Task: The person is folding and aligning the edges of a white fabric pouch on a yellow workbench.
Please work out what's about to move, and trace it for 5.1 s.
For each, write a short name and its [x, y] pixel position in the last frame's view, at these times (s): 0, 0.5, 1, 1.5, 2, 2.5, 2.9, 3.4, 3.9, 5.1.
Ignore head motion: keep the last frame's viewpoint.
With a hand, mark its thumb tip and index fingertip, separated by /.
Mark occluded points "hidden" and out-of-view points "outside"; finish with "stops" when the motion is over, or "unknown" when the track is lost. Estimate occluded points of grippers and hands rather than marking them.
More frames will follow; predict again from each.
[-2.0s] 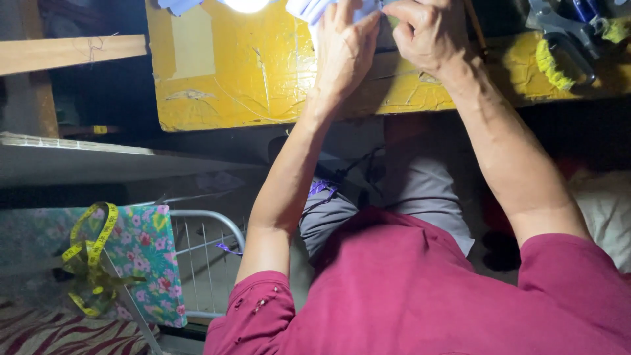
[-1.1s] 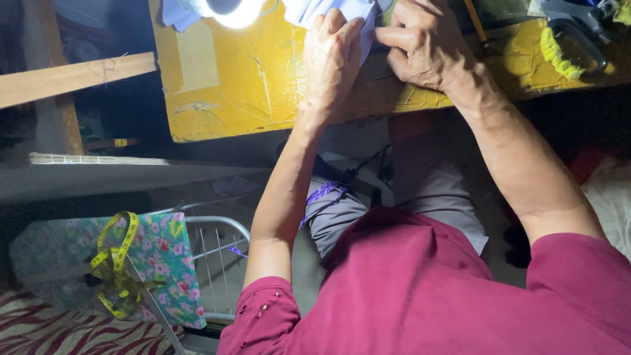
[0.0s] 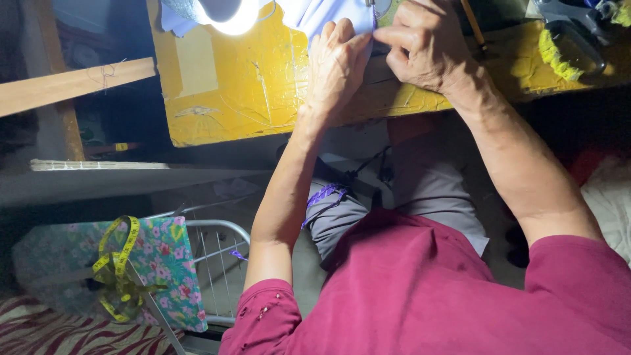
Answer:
white fabric pouch: [332, 13] [325, 17] [320, 13] [329, 14] [329, 12] [329, 15] [325, 16] [326, 19] [328, 19] [333, 17]
left hand: [370, 39]/[365, 44] [367, 45]/[371, 31] [371, 31]/[372, 18] [362, 33]/[365, 31] [366, 33]/[369, 26] [365, 46]/[371, 34] [361, 47]/[364, 40] [365, 35]/[364, 39] [356, 38]/[364, 36] [362, 47]/[369, 36]
right hand: [402, 41]/[375, 35] [395, 32]/[369, 24] [395, 28]/[370, 10] [397, 45]/[382, 44] [403, 42]/[395, 43] [396, 33]/[369, 28] [391, 33]/[368, 24] [400, 29]/[380, 25] [403, 41]/[405, 48] [396, 27]/[371, 24]

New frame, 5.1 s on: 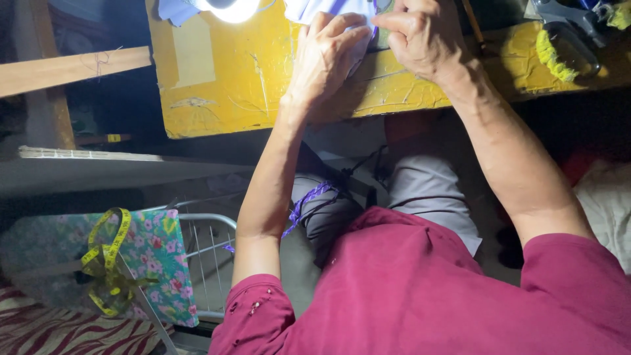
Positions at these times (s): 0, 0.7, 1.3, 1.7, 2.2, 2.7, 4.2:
left hand: [362, 41]/[369, 30] [361, 35]/[353, 38] [362, 29]/[358, 27] [366, 27]/[360, 27] [360, 25]/[356, 28] [362, 28]/[366, 20] [345, 40]/[361, 32]
right hand: [396, 22]/[371, 18] [402, 30]/[381, 28] [396, 32]/[371, 25] [398, 32]/[368, 20] [403, 37]/[398, 44] [392, 28]/[395, 39] [398, 29]/[371, 20]

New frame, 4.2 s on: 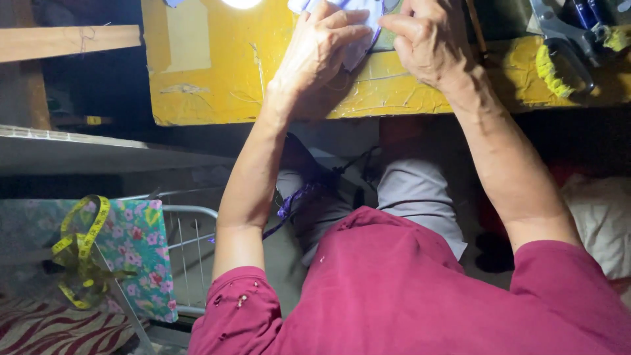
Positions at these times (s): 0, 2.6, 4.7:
white fabric pouch: [345, 12] outside [358, 26]
left hand: [354, 36]/[370, 30] [355, 38]/[335, 34] [329, 19]/[353, 1]
right hand: [407, 30]/[380, 18] [357, 33]/[364, 30] [421, 41]/[407, 36]

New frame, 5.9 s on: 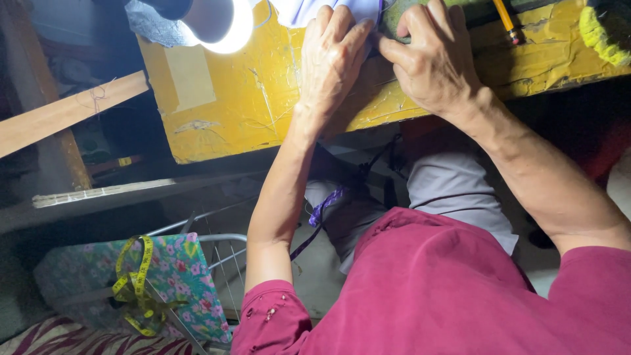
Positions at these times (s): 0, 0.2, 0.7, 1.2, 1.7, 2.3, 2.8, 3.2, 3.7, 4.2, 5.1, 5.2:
left hand: [366, 27]/[367, 19] [366, 26]/[369, 19] [370, 40]/[375, 22] [370, 30]/[375, 9] [360, 19]/[361, 6] [368, 32]/[371, 23] [360, 43]/[371, 19] [361, 32]/[370, 8] [361, 12]/[363, 8] [360, 22]/[362, 20] [362, 27]/[370, 22] [362, 27]/[369, 23]
right hand: [402, 41]/[391, 49] [403, 47]/[393, 51] [400, 50]/[375, 40] [402, 38]/[380, 32] [403, 27]/[374, 33] [398, 31]/[392, 50] [390, 37]/[380, 50] [408, 36]/[378, 34] [409, 33]/[373, 36] [408, 30]/[379, 37] [409, 32]/[386, 40] [410, 31]/[387, 40]

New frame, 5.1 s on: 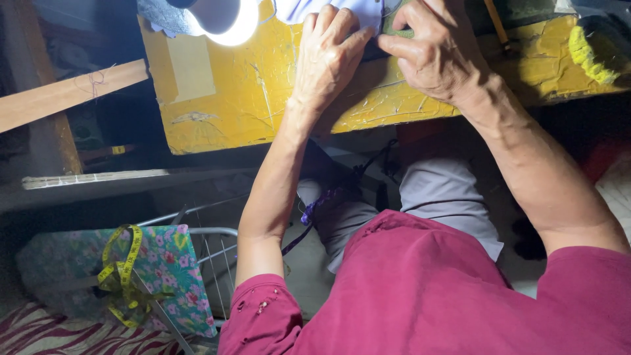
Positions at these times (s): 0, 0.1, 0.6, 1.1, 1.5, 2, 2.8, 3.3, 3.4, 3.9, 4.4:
left hand: [364, 30]/[372, 26] [364, 30]/[371, 26] [364, 29]/[369, 27] [352, 42]/[373, 30] [349, 43]/[372, 25] [348, 34]/[376, 19] [350, 28]/[378, 17] [350, 33]/[378, 17] [343, 40]/[378, 17] [345, 39]/[375, 17] [346, 34]/[372, 18]
right hand: [409, 38]/[387, 44] [410, 37]/[387, 44] [410, 39]/[391, 44] [403, 44]/[380, 44] [403, 40]/[378, 39] [411, 24]/[384, 28] [408, 22]/[386, 29] [404, 21]/[386, 30] [403, 19]/[387, 30] [413, 18]/[381, 16] [406, 18]/[377, 19]

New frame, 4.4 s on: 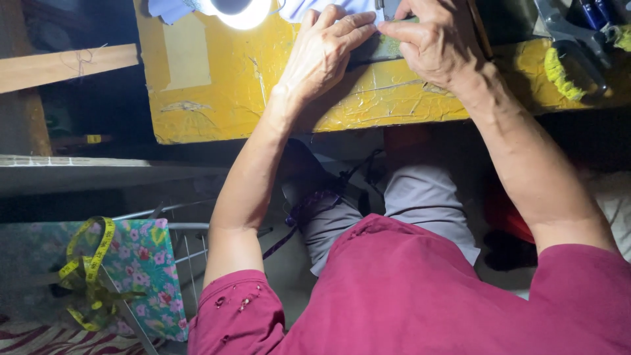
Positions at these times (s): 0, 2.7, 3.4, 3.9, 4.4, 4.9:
white fabric pouch: [330, 8] [275, 75] [285, 70] [274, 79] [245, 104] [240, 115]
scissors with yellow-wrapped handle: [570, 51] hidden [404, 81] hidden hidden hidden
left hand: [349, 36]/[375, 24] [274, 77]/[275, 66] [294, 82]/[285, 73] [283, 90]/[282, 78] [218, 128]/[223, 110] [180, 187]/[189, 183]
right hand: [406, 27]/[379, 25] [437, 63]/[444, 57] [342, 56]/[361, 62] unknown

